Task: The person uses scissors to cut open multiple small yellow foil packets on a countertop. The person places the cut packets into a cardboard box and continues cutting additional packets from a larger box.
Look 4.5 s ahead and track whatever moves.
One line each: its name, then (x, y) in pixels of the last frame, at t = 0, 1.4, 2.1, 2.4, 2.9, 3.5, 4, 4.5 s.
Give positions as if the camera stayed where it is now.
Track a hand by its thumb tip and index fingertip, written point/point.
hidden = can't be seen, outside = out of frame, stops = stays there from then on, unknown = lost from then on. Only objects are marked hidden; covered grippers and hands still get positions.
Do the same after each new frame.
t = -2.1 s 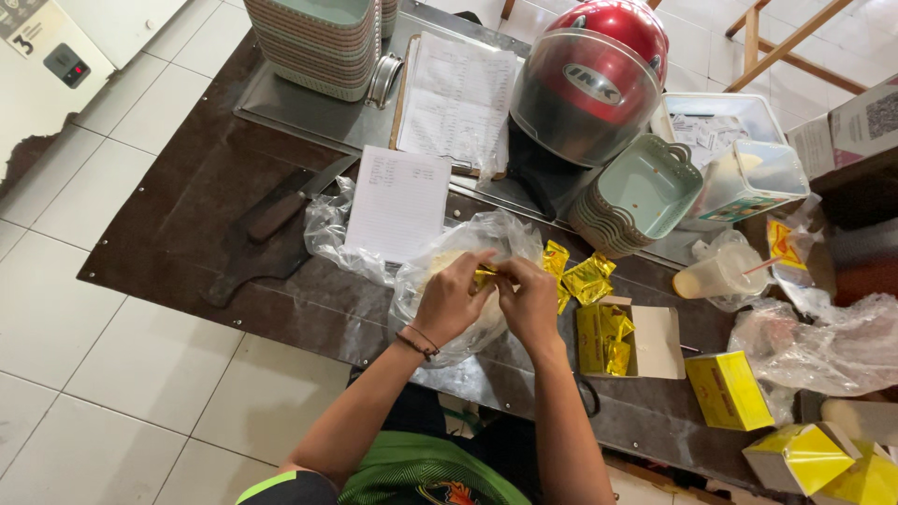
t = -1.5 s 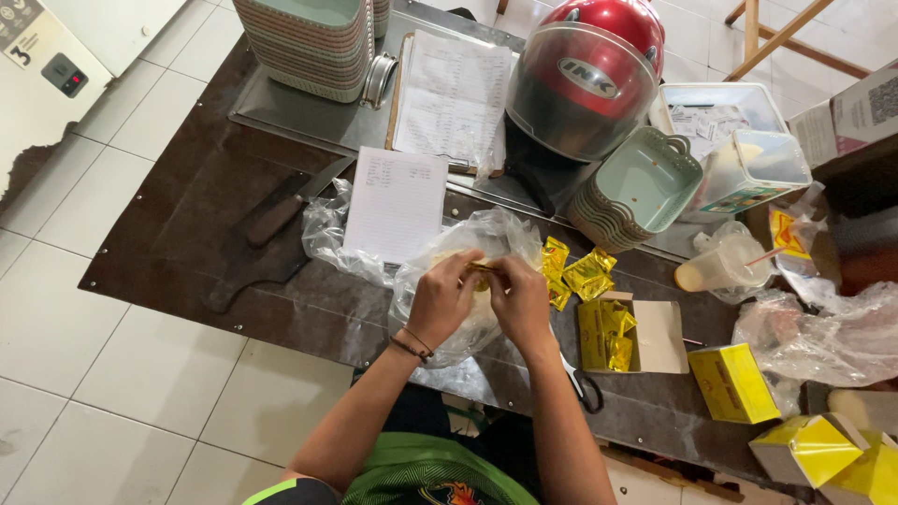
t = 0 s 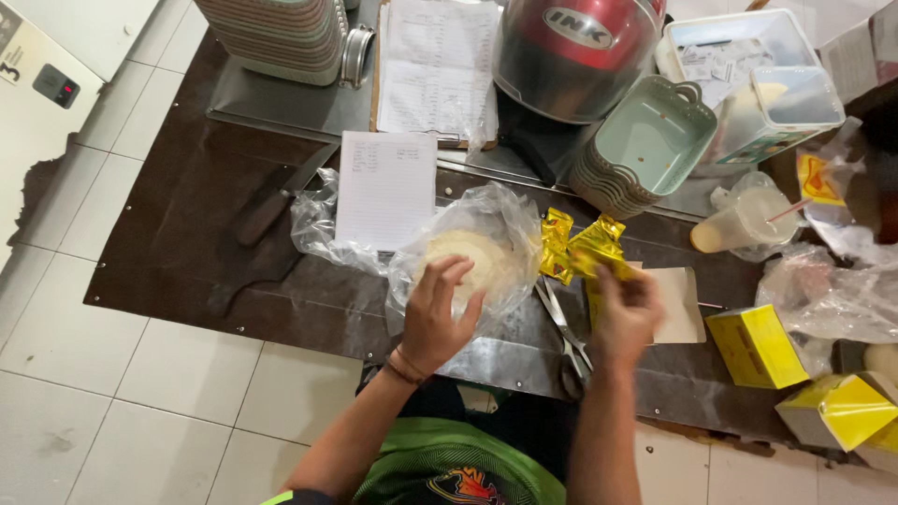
bunch of yellow foil packets: (600, 262) (632, 300) hidden hidden hidden hidden hidden hidden
bunch of yellow foil packets: (556, 264) (556, 264) (556, 264) (556, 264) (556, 264) (556, 264) (544, 247) (553, 246)
left hand: (480, 294)/(468, 264) (509, 358)/(524, 341) (517, 411)/(546, 355) (520, 492)/(527, 442) (483, 449)/(483, 440) outside (503, 452)/(517, 422) (510, 424)/(512, 404)
right hand: (603, 271)/(611, 269) (634, 301)/(643, 292) (515, 447)/(505, 429) (529, 486)/(536, 475) (551, 433)/(532, 387) (526, 459)/(523, 442) (529, 260)/(547, 226) (546, 249)/(559, 238)

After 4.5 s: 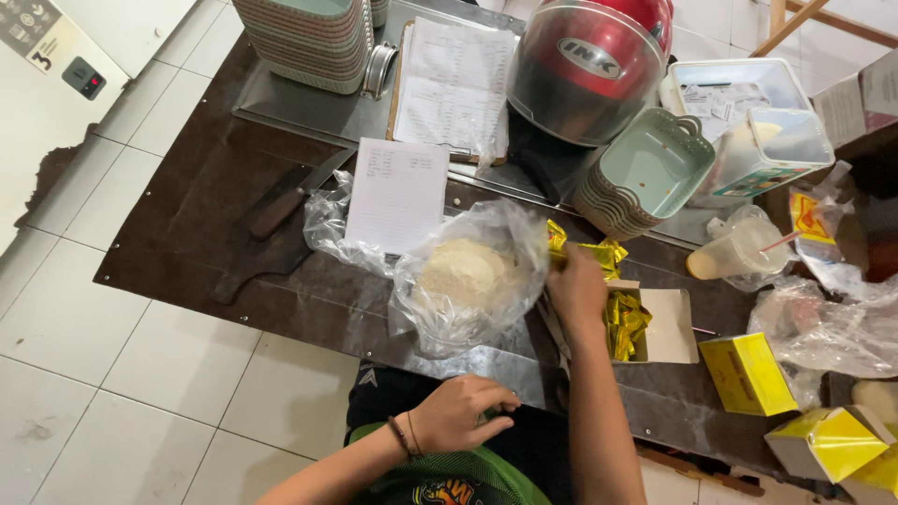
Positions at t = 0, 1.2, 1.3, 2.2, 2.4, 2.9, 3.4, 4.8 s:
bunch of yellow foil packets: (558, 254) (534, 373) (531, 374) (511, 401) (516, 394) (520, 378) (519, 374) (534, 380)
left hand: (509, 426)/(513, 406) (526, 378)/(543, 374) (532, 387)/(542, 379) (525, 423)/(527, 423) (527, 421)/(532, 404) (527, 414)/(515, 395) (526, 408)/(515, 390) (534, 394)/(536, 365)
right hand: (550, 259)/(563, 250) (548, 376)/(552, 372) (540, 376)/(547, 372) (524, 398)/(512, 378) (524, 395)/(528, 377) (524, 390)/(522, 374) (522, 388)/(526, 378) (549, 391)/(550, 387)

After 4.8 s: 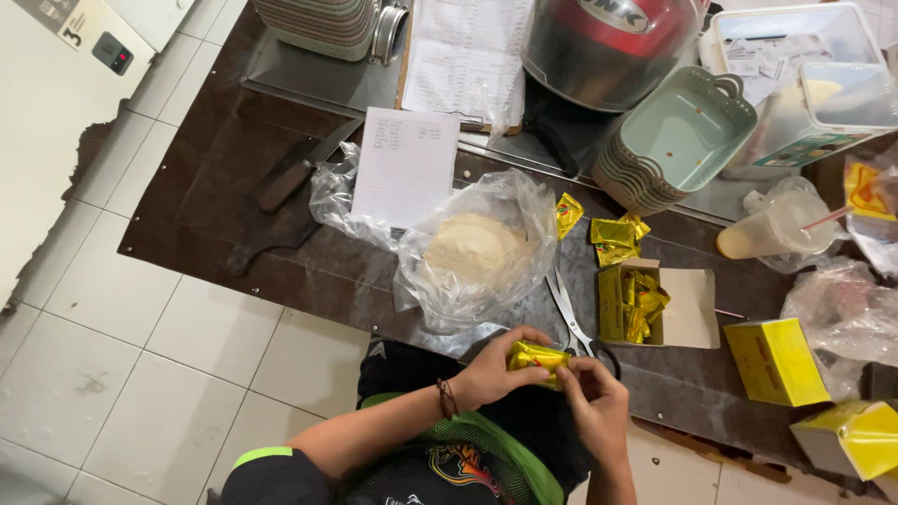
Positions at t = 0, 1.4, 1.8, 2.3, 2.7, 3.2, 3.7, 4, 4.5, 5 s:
black-handled scissors: (572, 325) (603, 374) (640, 362) (647, 329) (641, 340) (592, 331) stops
bunch of yellow foil packets: (539, 362) (594, 315) (627, 298) (625, 292) (576, 265) (484, 220) (480, 240) (482, 234) (482, 227) (485, 225)
left hand: (545, 374)/(549, 345) (604, 322)/(600, 300) (640, 309)/(634, 290) (637, 304)/(630, 284) (587, 269)/(582, 251) (487, 229)/(478, 206) (476, 251)/(478, 207) (482, 244)/(474, 195) (489, 242)/(476, 194) (489, 232)/(483, 189)
right hand: (563, 372)/(565, 367) (581, 407)/(595, 372) (618, 382)/(631, 357) (639, 349)/(635, 339) (622, 364)/(628, 349) (560, 305)/(568, 287) (479, 252)/(482, 234) (479, 242)/(492, 236) (482, 234)/(494, 230) (478, 235)/(497, 227)

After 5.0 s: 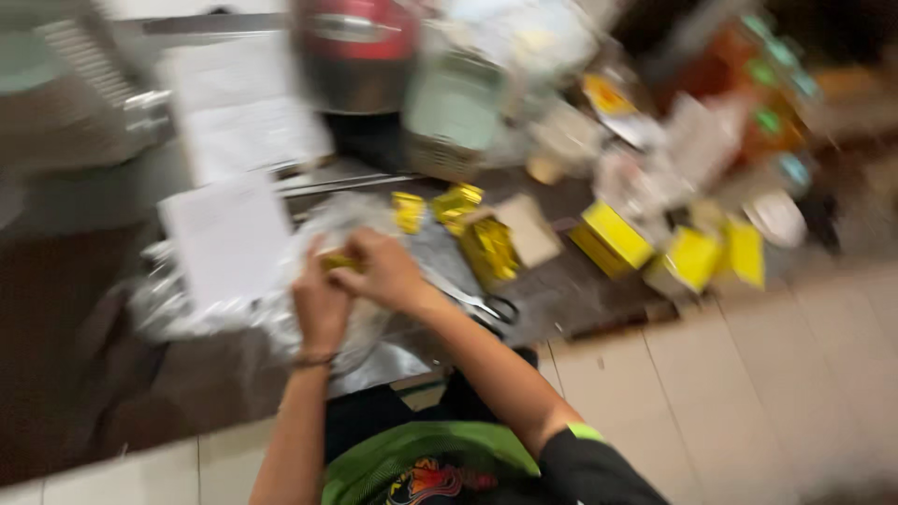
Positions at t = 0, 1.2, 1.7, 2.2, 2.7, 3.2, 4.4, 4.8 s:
bunch of yellow foil packets: (340, 261) (345, 261) (315, 250) (343, 263) (499, 241) (496, 234) hidden hidden
bunch of yellow foil packets: (453, 205) (453, 205) (453, 205) (453, 205) (453, 205) (461, 198) (454, 210) (450, 292)
left hand: (348, 266)/(322, 231) (352, 272)/(335, 241) (331, 247)/(323, 234) (369, 273)/(332, 239) (416, 281)/(405, 260) (462, 232)/(476, 201) (453, 211)/(457, 204) (456, 291)/(455, 267)
right hand: (337, 273)/(352, 258) (347, 272)/(354, 261) (320, 267)/(324, 242) (350, 264)/(350, 248) (509, 244)/(508, 233) (500, 251)/(503, 241) (497, 249)/(506, 242) (477, 297)/(478, 289)

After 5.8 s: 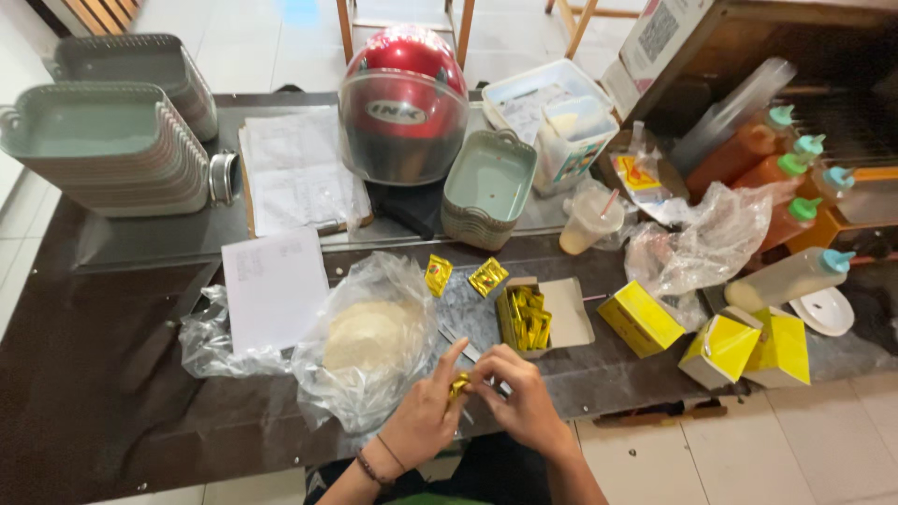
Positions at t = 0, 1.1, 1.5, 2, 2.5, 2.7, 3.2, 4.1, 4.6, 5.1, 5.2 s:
bunch of yellow foil packets: (460, 384) (447, 426) (446, 426) (447, 425) (454, 442) (466, 418) (475, 387) (449, 429) (458, 438) (456, 409) (458, 403)
left hand: (461, 399)/(463, 339) (470, 443)/(468, 431) (469, 447)/(465, 430) (470, 442)/(461, 382) (472, 465)/(463, 378) (450, 420)/(446, 357) (414, 386)/(430, 361) (459, 445)/(456, 406) (457, 437)/(456, 377) (436, 408)/(455, 385) (455, 419)/(456, 388)
right hand: (471, 385)/(476, 377) (463, 429)/(461, 421) (458, 434)/(463, 421) (452, 429)/(464, 417) (461, 442)/(464, 434) (489, 435)/(493, 430) (488, 410)/(497, 406) (464, 429)/(468, 421) (475, 451)/(472, 439) (479, 409)/(480, 402) (479, 404)/(480, 398)

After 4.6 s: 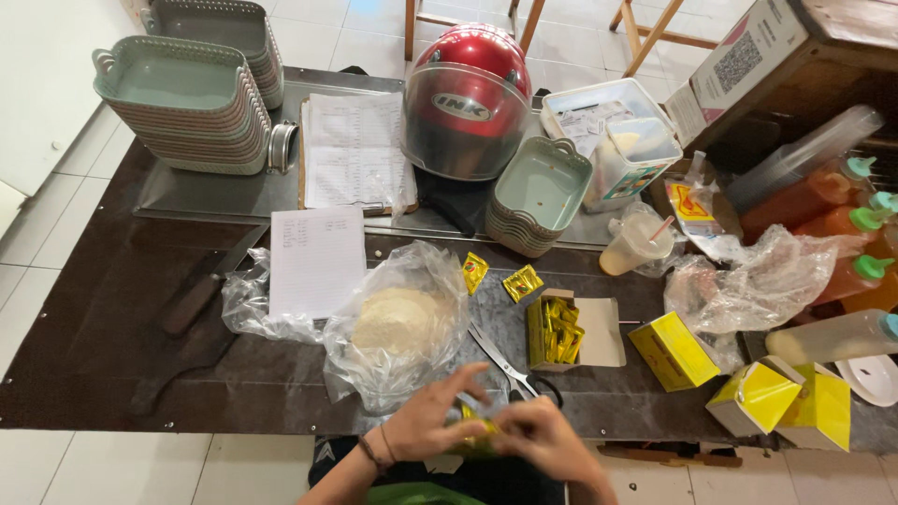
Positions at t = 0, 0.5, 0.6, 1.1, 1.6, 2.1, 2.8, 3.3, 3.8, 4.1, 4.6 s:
black-handled scissors: (514, 375) (514, 375) (514, 375) (514, 369) (512, 388) (569, 386) (587, 375) (580, 355) (576, 357) (511, 357) (528, 370)
bunch of yellow foil packets: (477, 429) (476, 401) (479, 396) (453, 379) (459, 372) (509, 314) (543, 315) (540, 311) (520, 306) (405, 299) (404, 314)
left hand: (480, 427)/(485, 369) (461, 396)/(481, 378) (476, 411)/(480, 380) (455, 383)/(451, 364) (459, 376)/(455, 358) (507, 320)/(502, 302) (553, 322)/(548, 304) (550, 325)/(540, 304) (527, 310)/(522, 293) (413, 304)/(405, 288) (410, 327)/(393, 270)
right hand: (492, 445)/(490, 433) (500, 405)/(502, 398) (500, 400)/(501, 395) (511, 409)/(520, 386) (518, 424)/(526, 392) (526, 435)/(535, 398) (553, 393)/(557, 377) (557, 368)/(554, 365) (561, 370)/(559, 359) (513, 392)/(528, 367) (421, 329)/(426, 299)

